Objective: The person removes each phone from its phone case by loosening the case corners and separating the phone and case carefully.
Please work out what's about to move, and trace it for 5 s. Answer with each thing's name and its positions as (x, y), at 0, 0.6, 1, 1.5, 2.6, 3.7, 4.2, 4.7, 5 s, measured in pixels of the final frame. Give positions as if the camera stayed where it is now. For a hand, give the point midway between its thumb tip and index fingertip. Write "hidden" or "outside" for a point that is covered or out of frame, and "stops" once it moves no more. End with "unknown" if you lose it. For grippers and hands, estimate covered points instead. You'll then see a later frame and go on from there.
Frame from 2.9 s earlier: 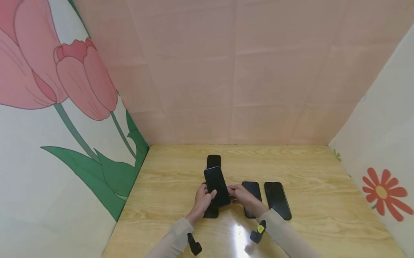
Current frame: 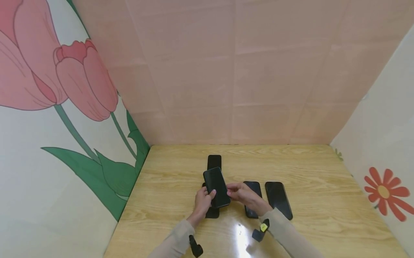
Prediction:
black smartphone: (217, 188) (216, 188) (216, 188) (216, 189) (222, 185) (231, 176) (235, 171) (236, 167) (234, 167)
right hand: (233, 191) (232, 189) (232, 192) (232, 192) (239, 188) (247, 180) (250, 176) (249, 170) (248, 170)

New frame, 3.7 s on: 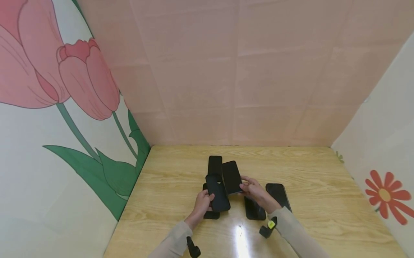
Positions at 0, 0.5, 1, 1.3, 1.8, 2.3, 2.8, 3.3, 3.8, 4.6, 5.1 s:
black smartphone: (232, 177) (236, 172) (237, 168) stops
black phone case: (218, 193) (218, 195) (218, 196) (217, 197) (217, 198) (218, 198) (220, 199) (223, 202) (226, 204) (229, 204) (230, 204)
left hand: (222, 193) (222, 194) (221, 195) (221, 196) (220, 197) (221, 197) (223, 198) (226, 201) (229, 202) stops
right hand: (248, 182) (251, 177) (250, 171) (249, 171) (248, 171) (248, 172) (249, 171) (250, 172) (254, 176) (262, 186) (264, 183)

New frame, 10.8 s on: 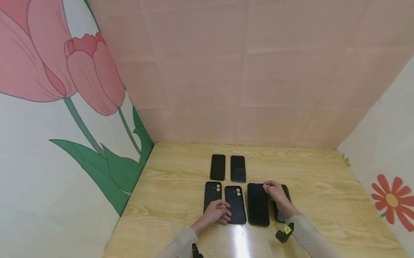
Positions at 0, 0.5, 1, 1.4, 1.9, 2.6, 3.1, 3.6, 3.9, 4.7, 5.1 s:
dark glossy smartphone: (258, 205) (255, 205) (247, 205) (241, 205) (235, 205) (235, 203) (236, 202) (236, 203) (235, 202) (231, 201) (230, 200)
black phone case: (258, 206) (255, 206) (247, 206) (241, 207) (235, 206) (235, 205) (236, 204) (236, 204) (235, 204) (231, 203) (230, 202)
left hand: (236, 209) (236, 209) (237, 206) (241, 204) (241, 204) (241, 204) (242, 202) (241, 203) (240, 201) (235, 201) (235, 200)
right hand: (272, 186) (268, 186) (261, 187) (254, 187) (249, 186) (247, 184) (250, 183) (250, 183) (248, 182) (245, 182) (244, 182)

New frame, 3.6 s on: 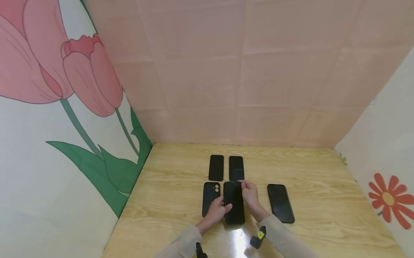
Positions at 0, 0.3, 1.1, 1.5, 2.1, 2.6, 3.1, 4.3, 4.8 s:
dark glossy smartphone: (234, 203) (233, 202) (229, 201) (229, 201) (226, 191) (224, 185) (227, 185) stops
black phone case: (234, 204) (233, 204) (229, 203) (229, 202) (226, 193) (224, 187) (227, 187) stops
left hand: (239, 203) (238, 201) (234, 201) (234, 200) (231, 192) (230, 186) (232, 186) stops
right hand: (248, 183) (246, 183) (243, 182) (242, 183) (240, 188) (241, 192) (245, 192) stops

